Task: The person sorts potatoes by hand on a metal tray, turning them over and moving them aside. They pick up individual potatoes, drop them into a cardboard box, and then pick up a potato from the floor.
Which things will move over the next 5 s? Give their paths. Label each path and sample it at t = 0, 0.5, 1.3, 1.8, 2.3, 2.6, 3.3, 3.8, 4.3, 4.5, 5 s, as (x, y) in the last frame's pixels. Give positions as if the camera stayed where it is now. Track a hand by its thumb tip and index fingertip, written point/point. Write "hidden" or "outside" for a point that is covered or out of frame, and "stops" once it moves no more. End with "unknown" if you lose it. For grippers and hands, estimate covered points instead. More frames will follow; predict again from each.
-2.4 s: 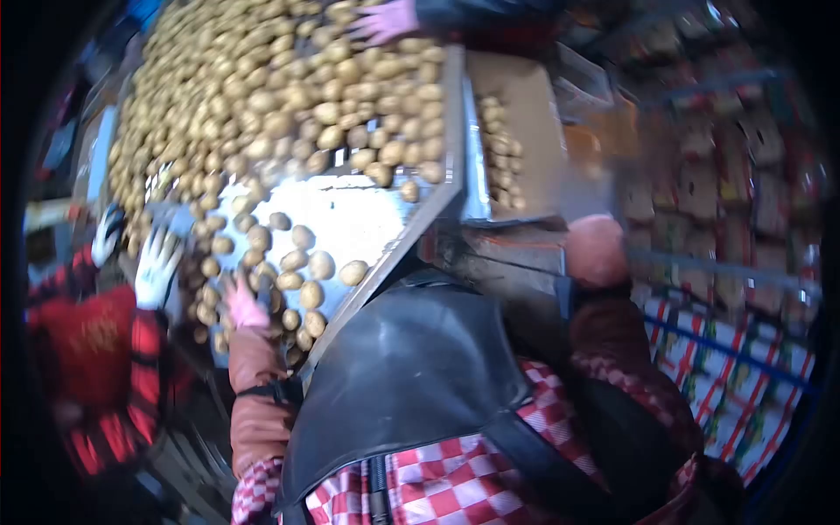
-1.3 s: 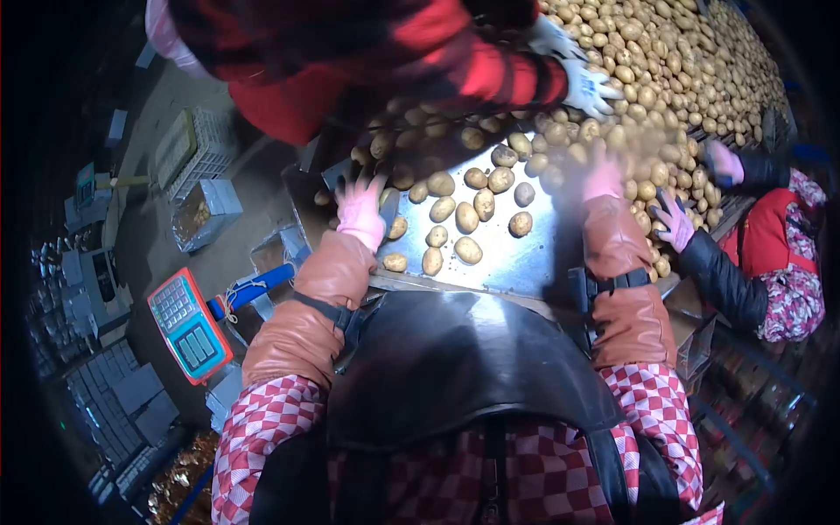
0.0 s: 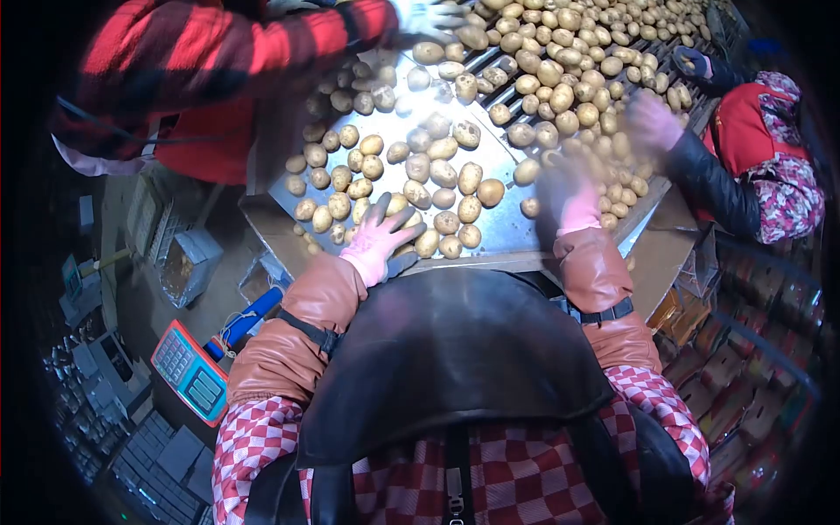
round tan potato: (491, 193) (492, 183) (614, 285) hidden hidden hidden hidden hidden hidden hidden hidden
small yellow potato: hidden hidden hidden hidden hidden hidden (482, 177) (498, 232) (646, 293) hidden hidden
oval yellow potato: hidden hidden hidden hidden (423, 211) (423, 211) (387, 199) (481, 203) (650, 275) hidden hidden
left hand: (409, 256)/(426, 227) (415, 256)/(426, 225) (490, 194)/(504, 161) (414, 175)/(414, 150) (421, 253)/(418, 216) (391, 257)/(396, 242) (401, 231)/(400, 214) (480, 214)/(484, 190) (401, 193)/(394, 160) (407, 229)/(415, 200) (328, 184)/(326, 161)
right hand: (553, 170)/(553, 157) (499, 198)/(501, 169) (652, 289)/(642, 282) (650, 232)/(648, 216) (511, 169)/(506, 157) (475, 181)/(455, 164) (481, 191)/(482, 160) (503, 202)/(476, 191) (643, 270)/(647, 264) (617, 227)/(615, 210) (468, 235)/(464, 201)

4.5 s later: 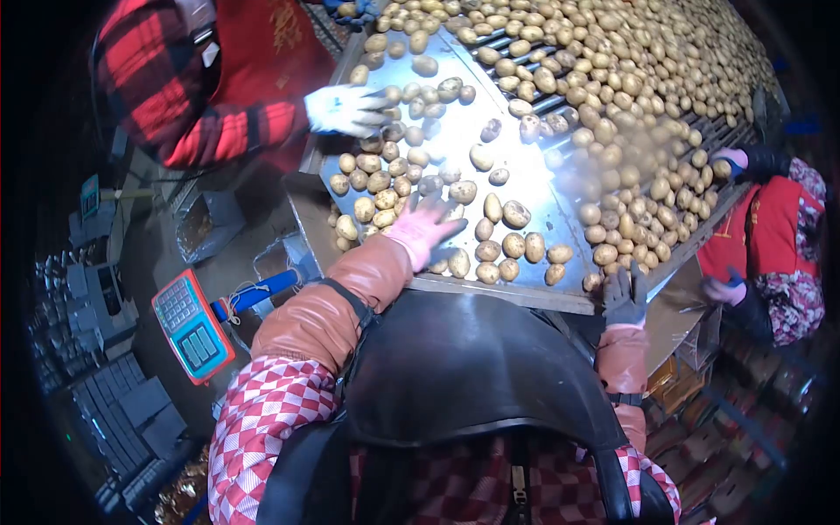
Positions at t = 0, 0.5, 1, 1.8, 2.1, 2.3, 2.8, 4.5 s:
potato with dark blemishes: (516, 214) (516, 214) (516, 214) (512, 196) (612, 266) hidden hidden hidden
spotted yellow potato: hidden (461, 191) (461, 191) (467, 194) (463, 198) (480, 202) (484, 219) hidden
left hand: (448, 243)/(463, 218) (386, 180)/(389, 159) (417, 189)/(422, 175) (488, 199)/(480, 180) (486, 206)/(479, 190) (502, 205)/(496, 188) (449, 195)/(433, 164) (481, 233)/(483, 203)
right hand: (637, 284)/(638, 268) (505, 261)/(507, 230) (530, 218)/(528, 202) (527, 191)/(509, 179) (618, 249)/(613, 247) (645, 274)/(644, 270) (573, 243)/(566, 245) (601, 405)/(599, 391)

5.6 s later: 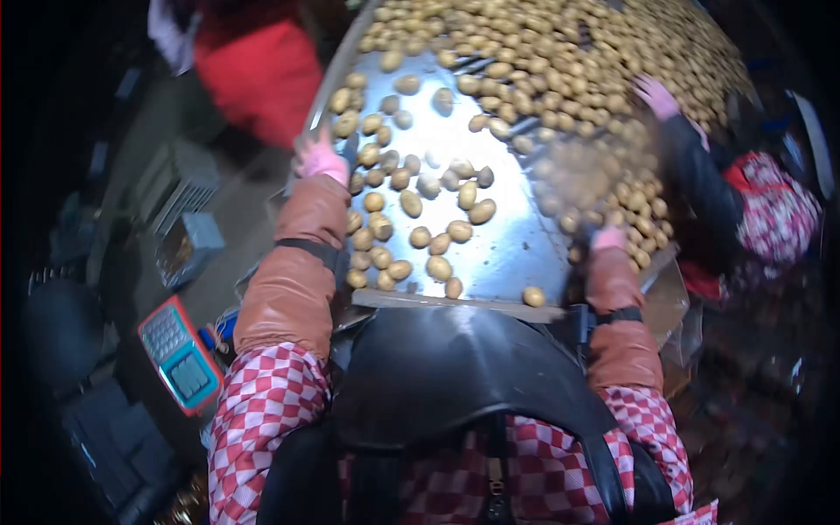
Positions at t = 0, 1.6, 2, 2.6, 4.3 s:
oval tan potato: hidden (599, 227) (646, 322) hidden hidden
left hand: (353, 153)/(343, 128) (428, 213)/(417, 181) (499, 174)/(526, 158) (486, 173)/(493, 151) (460, 273)/(459, 238)
right hand: (587, 219)/(605, 208) (602, 224)/(601, 211) (624, 324)/(634, 311) (520, 277)/(517, 254) (574, 275)/(597, 249)

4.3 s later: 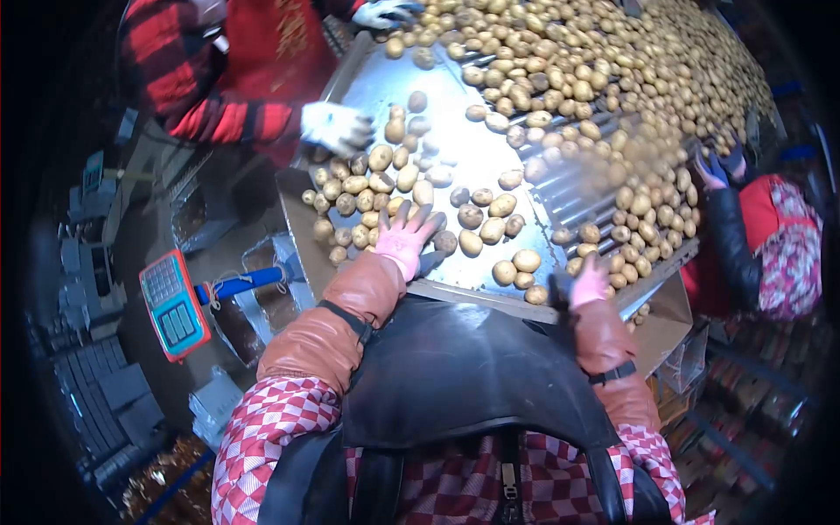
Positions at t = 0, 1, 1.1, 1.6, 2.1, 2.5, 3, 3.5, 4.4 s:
pale yellow potato: hidden (481, 252) (488, 247) (535, 247) hidden hidden hidden hidden hidden
oblong tan potato: hidden hidden hidden (410, 237) (414, 241) (379, 271) (334, 319) (455, 245) hidden
left hand: (443, 255)/(445, 220) (382, 167)/(382, 152) (384, 163)/(383, 149) (355, 154)/(353, 139) (422, 198)/(435, 209) (377, 252)/(391, 268) (341, 316)/(347, 301) (465, 221)/(468, 238) (585, 250)/(597, 230)
right hand: (566, 274)/(594, 250) (503, 255)/(505, 235) (503, 248)/(501, 231) (542, 225)/(530, 230) (541, 256)/(541, 234) (417, 253)/(408, 229) (457, 187)/(457, 183) (469, 256)/(464, 246) (589, 271)/(594, 247)

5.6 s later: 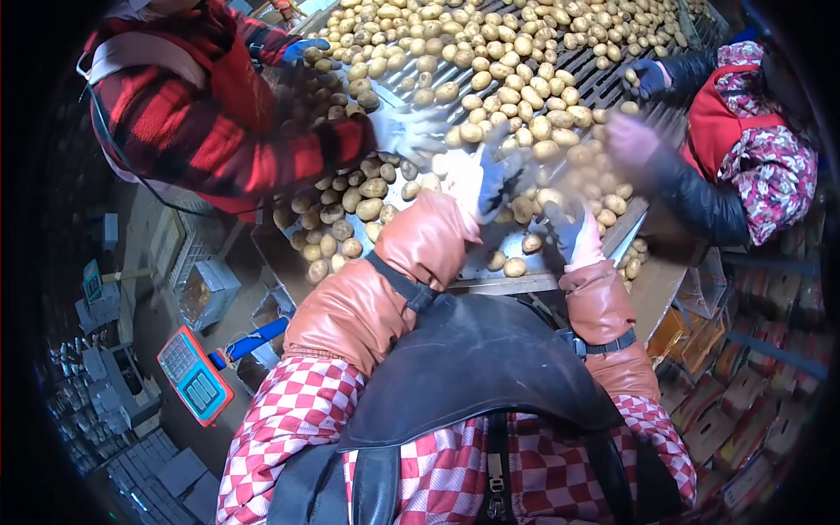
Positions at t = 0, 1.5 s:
left hand: (529, 176)/(524, 150) (425, 169)/(427, 159)
right hand: (547, 206)/(557, 187) (542, 170)/(535, 154)

